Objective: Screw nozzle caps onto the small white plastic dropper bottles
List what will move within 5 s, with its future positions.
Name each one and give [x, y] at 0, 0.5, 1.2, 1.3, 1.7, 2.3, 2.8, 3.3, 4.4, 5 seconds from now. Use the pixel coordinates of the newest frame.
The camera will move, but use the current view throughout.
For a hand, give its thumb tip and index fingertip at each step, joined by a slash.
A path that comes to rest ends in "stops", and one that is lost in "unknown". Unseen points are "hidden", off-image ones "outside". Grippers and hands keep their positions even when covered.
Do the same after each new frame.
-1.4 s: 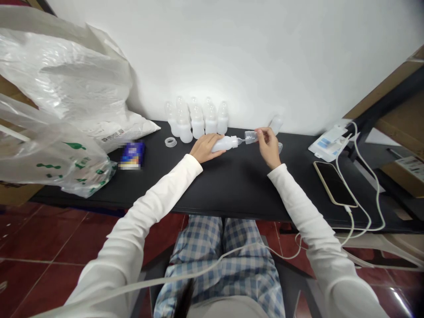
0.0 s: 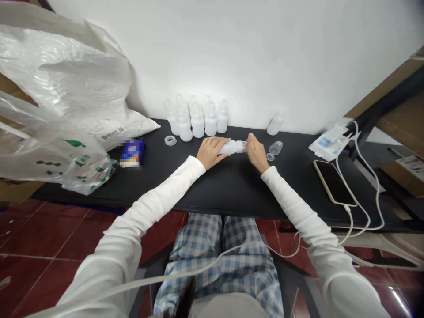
white plastic bottle with nozzle: [228, 148] [195, 135] stops
clear plastic dome cap: [242, 147] [195, 116] [195, 119] stops
white plastic screw ring: [170, 140] [170, 140] [173, 140] [174, 140] [207, 144] [236, 147] stops
clear silicone nozzle: [270, 156] [270, 156] [265, 149] [265, 150] [242, 149] [239, 147] [239, 149] [238, 149] stops
left hand: [231, 154]/[229, 140] [200, 140]/[189, 133] [178, 145]/[171, 135] [179, 144]/[174, 139] [207, 141]/[207, 141] [234, 137]/[229, 144] [242, 148]/[234, 145] [240, 148]/[235, 144] [238, 147]/[235, 148] [237, 150]/[232, 147]
right hand: [249, 134]/[246, 144] [264, 149]/[268, 154] [267, 150]/[263, 151] [266, 148]/[262, 150] [244, 145]/[240, 145] [242, 144]/[239, 145] [241, 145]/[244, 142] [238, 145]/[239, 148] [235, 146]/[240, 150] [235, 147]/[238, 149]

